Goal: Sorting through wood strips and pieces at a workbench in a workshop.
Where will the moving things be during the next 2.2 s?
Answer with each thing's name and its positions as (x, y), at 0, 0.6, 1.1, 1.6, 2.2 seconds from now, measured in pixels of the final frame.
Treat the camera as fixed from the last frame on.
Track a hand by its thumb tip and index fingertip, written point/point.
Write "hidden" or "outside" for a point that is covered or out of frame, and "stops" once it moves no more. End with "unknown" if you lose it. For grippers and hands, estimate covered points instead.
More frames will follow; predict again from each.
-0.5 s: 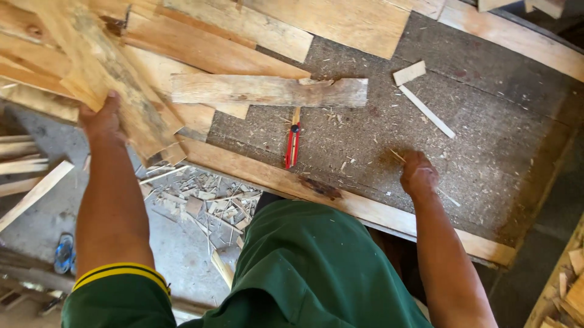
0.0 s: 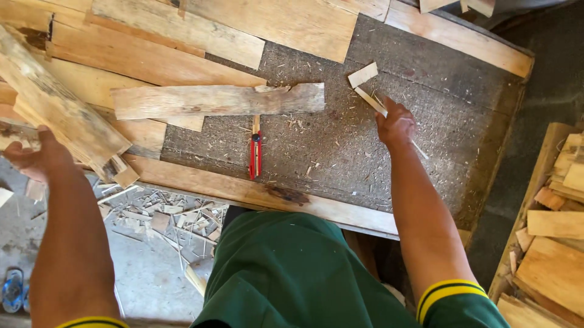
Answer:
narrow white wood strip: (379, 108) (405, 73) (405, 70) (382, 126) hidden
small rectangular veneer offcut: (363, 75) (360, 63) (357, 68) (373, 112) hidden
thin wood sliver: (415, 146) (400, 70) (403, 69) (420, 147) hidden
left hand: (43, 130)/(18, 144) (211, 176)/(186, 173) (251, 165)/(237, 158) (277, 154)/(266, 148) (185, 187)/(197, 179)
right hand: (375, 114)/(383, 99) (367, 73)/(368, 70) (359, 72)/(365, 58) (369, 120)/(377, 115) (219, 216)/(199, 188)

